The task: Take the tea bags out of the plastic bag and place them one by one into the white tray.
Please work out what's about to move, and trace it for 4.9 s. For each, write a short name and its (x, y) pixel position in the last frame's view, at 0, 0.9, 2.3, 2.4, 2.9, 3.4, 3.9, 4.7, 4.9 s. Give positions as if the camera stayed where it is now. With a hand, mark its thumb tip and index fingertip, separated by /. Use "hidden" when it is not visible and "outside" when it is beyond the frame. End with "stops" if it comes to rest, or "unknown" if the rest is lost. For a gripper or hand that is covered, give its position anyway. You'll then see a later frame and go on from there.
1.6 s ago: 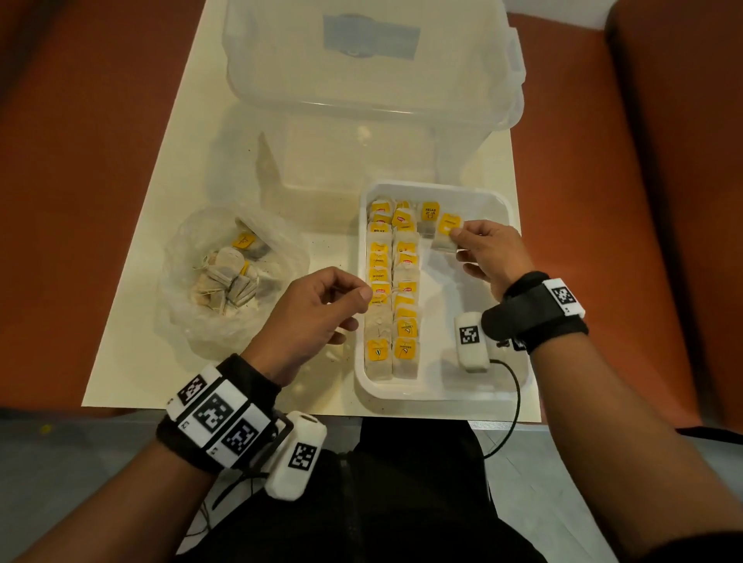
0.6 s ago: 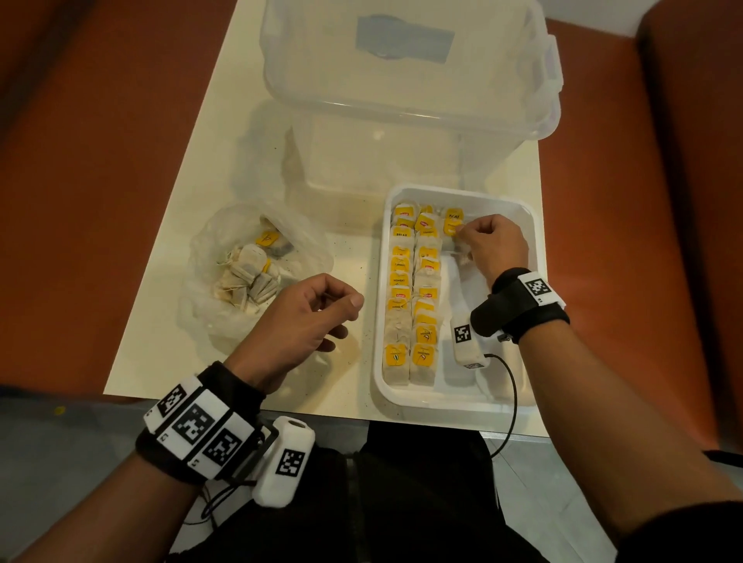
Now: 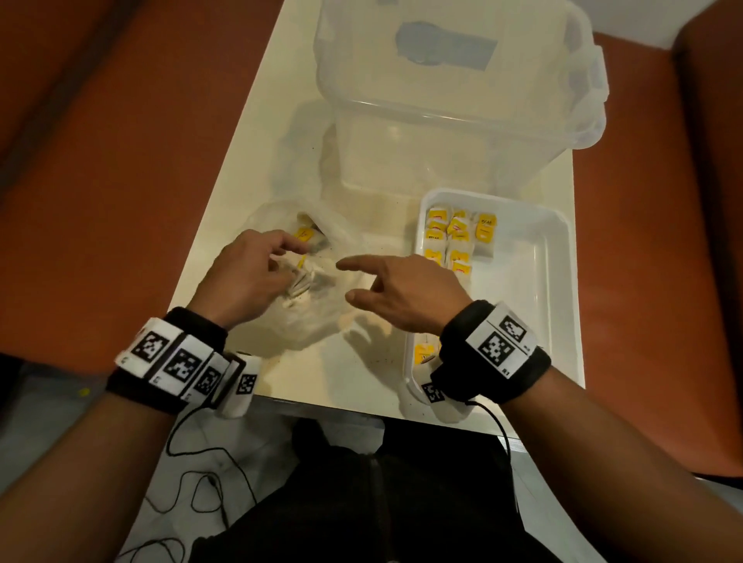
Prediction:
tea bag with yellow tag: hidden hidden (335, 247) (338, 243) (332, 235) (378, 232) (423, 258) (524, 253) (533, 254)
bunch of tea bags: (298, 279) (283, 257) (307, 249) (303, 245) (307, 252) (331, 247) (400, 268) (443, 273) (450, 275)
left hand: (297, 274)/(307, 248) (278, 246)/(282, 235) (306, 229)/(309, 230) (301, 221)/(306, 225) (331, 225)/(330, 226) (343, 216)/(347, 224) (405, 232)/(399, 249) (437, 242)/(435, 248) (443, 248)/(438, 254)
right hand: (345, 292)/(338, 263) (340, 307)/(342, 286) (343, 244)/(350, 251) (346, 240)/(351, 245) (339, 227)/(339, 233) (384, 238)/(385, 234) (429, 250)/(424, 256) (518, 248)/(513, 235) (520, 252)/(518, 236)

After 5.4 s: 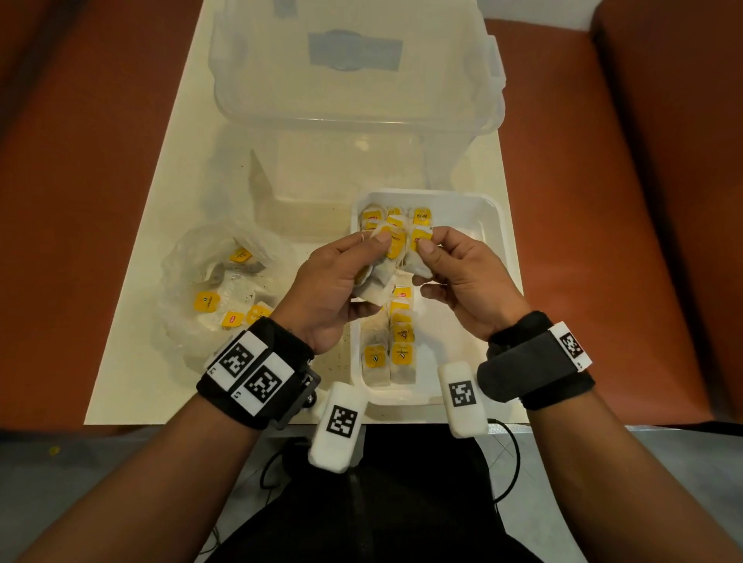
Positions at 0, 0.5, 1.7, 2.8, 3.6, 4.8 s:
tea bag with yellow tag: hidden hidden hidden hidden (360, 269) (399, 241)
bunch of tea bags: (382, 265) (375, 265) (388, 262) (376, 270) (353, 280) (362, 281)
left hand: (390, 236)/(399, 244) (389, 249)/(392, 242) (403, 242)/(403, 238) (405, 243)/(409, 247) (368, 264)/(370, 250) (395, 257)/(389, 246)
right hand: (418, 243)/(417, 249) (413, 237)/(416, 229) (429, 240)/(418, 243) (430, 246)/(425, 239) (423, 242)/(429, 234) (415, 237)/(415, 235)

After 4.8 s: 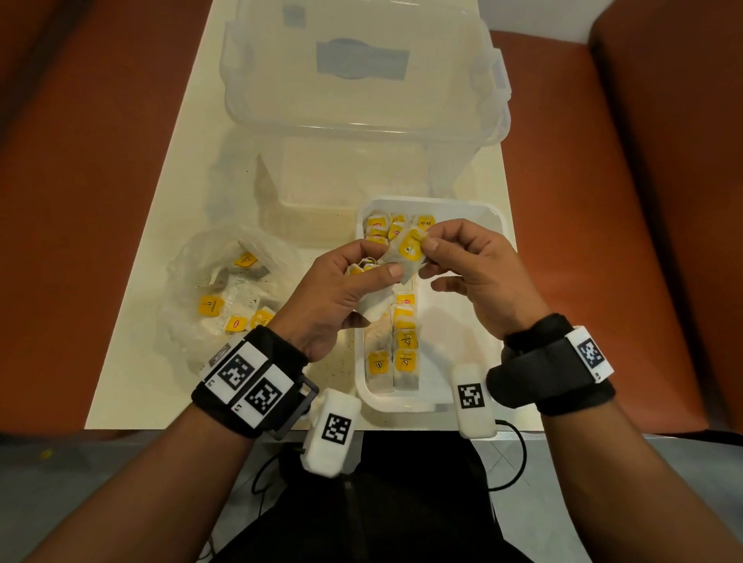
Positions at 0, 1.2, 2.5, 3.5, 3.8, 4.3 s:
tea bag with yellow tag: (406, 250) (436, 279) (426, 264) hidden hidden hidden
tea bag with yellow tag: hidden (344, 287) (336, 284) (371, 282) (393, 275) (396, 278)
bunch of tea bags: (369, 288) (350, 294) (345, 296) (363, 294) (374, 297) (371, 297)
left hand: (403, 265)/(396, 254) (370, 272)/(368, 262) (369, 268)/(358, 267) (396, 267)/(378, 265) (410, 281)/(403, 261) (396, 272)/(394, 264)
right hand: (422, 245)/(422, 244) (438, 273)/(436, 274) (427, 259)/(437, 253) (420, 236)/(409, 246) (421, 253)/(415, 258) (412, 266)/(414, 272)

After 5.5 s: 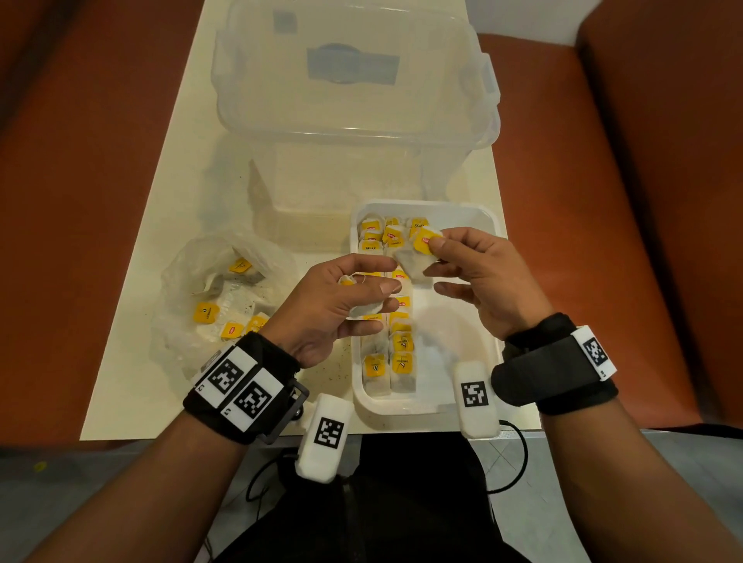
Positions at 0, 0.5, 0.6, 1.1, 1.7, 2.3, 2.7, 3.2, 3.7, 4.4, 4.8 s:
tea bag with yellow tag: (419, 251) (452, 233) (450, 229) (422, 281) (421, 287) (419, 278) (426, 275) stops
tea bag with yellow tag: hidden hidden hidden hidden hidden hidden hidden (360, 282) (357, 281) (327, 281) (338, 272)
bunch of tea bags: (362, 296) (369, 305) (366, 302) (329, 289) (332, 295) (340, 298) (343, 296) (357, 283) (354, 284) (324, 283) (325, 284)
left hand: (396, 282)/(396, 265) (399, 305)/(409, 300) (388, 305)/(395, 307) (343, 279)/(346, 275) (349, 284)/(353, 280) (358, 290)/(362, 284) (363, 286)/(368, 280) (372, 264)/(382, 253) (363, 261)/(388, 253) (337, 283)/(345, 254) (332, 268)/(338, 248)
right hand: (431, 240)/(430, 243) (453, 229)/(450, 230) (454, 227)/(449, 223) (441, 276)/(452, 276) (428, 280)/(429, 277) (425, 268)/(433, 263) (448, 241)/(451, 245) (371, 311)/(370, 298) (361, 299)/(355, 265) (420, 261)/(414, 269) (437, 246)/(426, 255)

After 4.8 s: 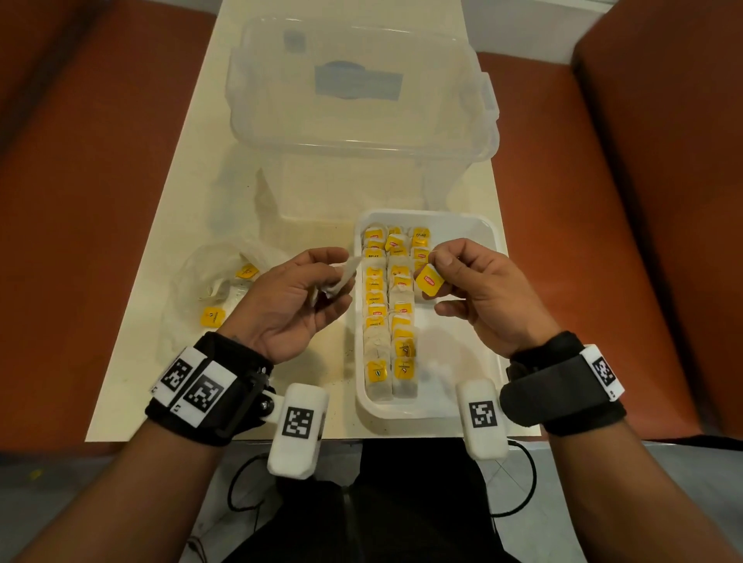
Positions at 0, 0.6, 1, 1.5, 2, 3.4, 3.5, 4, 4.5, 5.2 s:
tea bag with yellow tag: (344, 277) (376, 281) (384, 287) (399, 283) (440, 271) (426, 296) stops
tea bag with yellow tag: hidden (347, 306) (352, 310) (359, 315) (356, 315) (375, 312) (376, 311) (383, 299) (407, 284) (438, 297)
left hand: (337, 273)/(344, 254) (370, 280)/(383, 280) (377, 267)/(398, 282) (393, 277)/(405, 286) (369, 268)/(387, 298) (383, 308)/(390, 294) (383, 307)/(386, 291) (387, 290)/(373, 287) (406, 291)/(406, 291) (369, 297)/(370, 301)
right hand: (440, 253)/(428, 262) (388, 271)/(389, 252) (390, 277)/(404, 278) (406, 284)/(407, 275) (442, 265)/(446, 262) (424, 293)/(442, 281) (426, 291)/(444, 280) (413, 268)/(416, 279) (417, 280)/(418, 279) (446, 295)/(449, 294)

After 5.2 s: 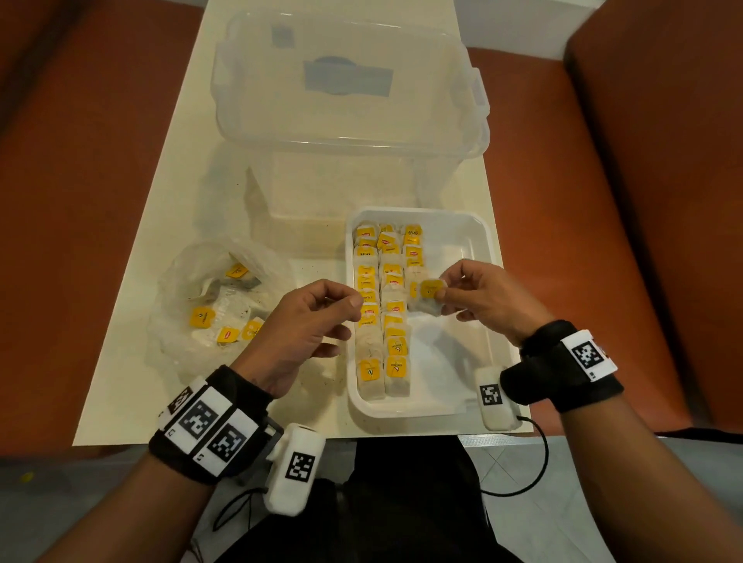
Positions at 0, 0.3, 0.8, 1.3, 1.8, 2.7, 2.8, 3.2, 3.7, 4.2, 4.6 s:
tea bag with yellow tag: (430, 295) (421, 319) (419, 311) (416, 308) (416, 308) (416, 308) (416, 308) (416, 308) (416, 308) (416, 308) hidden
bunch of tea bags: (226, 324) (226, 324) (226, 324) (226, 324) (237, 334) (209, 336) (223, 343) (218, 336) (185, 309) (225, 325) (231, 316)
tea bag with yellow tag: (241, 274) (241, 274) (241, 274) (241, 274) (241, 274) (241, 274) (241, 274) (241, 274) (229, 295) (279, 286) (341, 257)
left hand: (359, 296)/(360, 300) (315, 308)/(316, 314) (255, 309)/(261, 318) (229, 309)/(238, 301) (264, 346)/(261, 308) (232, 341)/(239, 331) (242, 363)/(243, 347) (235, 354)/(239, 342) (222, 276)/(227, 281) (281, 290)/(288, 290) (279, 264)/(311, 276)
right hand: (437, 293)/(441, 292) (427, 316)/(430, 313) (427, 312)/(433, 301) (422, 291)/(436, 295) (270, 366)/(252, 335) (280, 377)/(291, 363) (279, 376)/(291, 363) (278, 376)/(292, 360) (266, 332)/(266, 310) (283, 278)/(287, 278) (343, 249)/(342, 253)

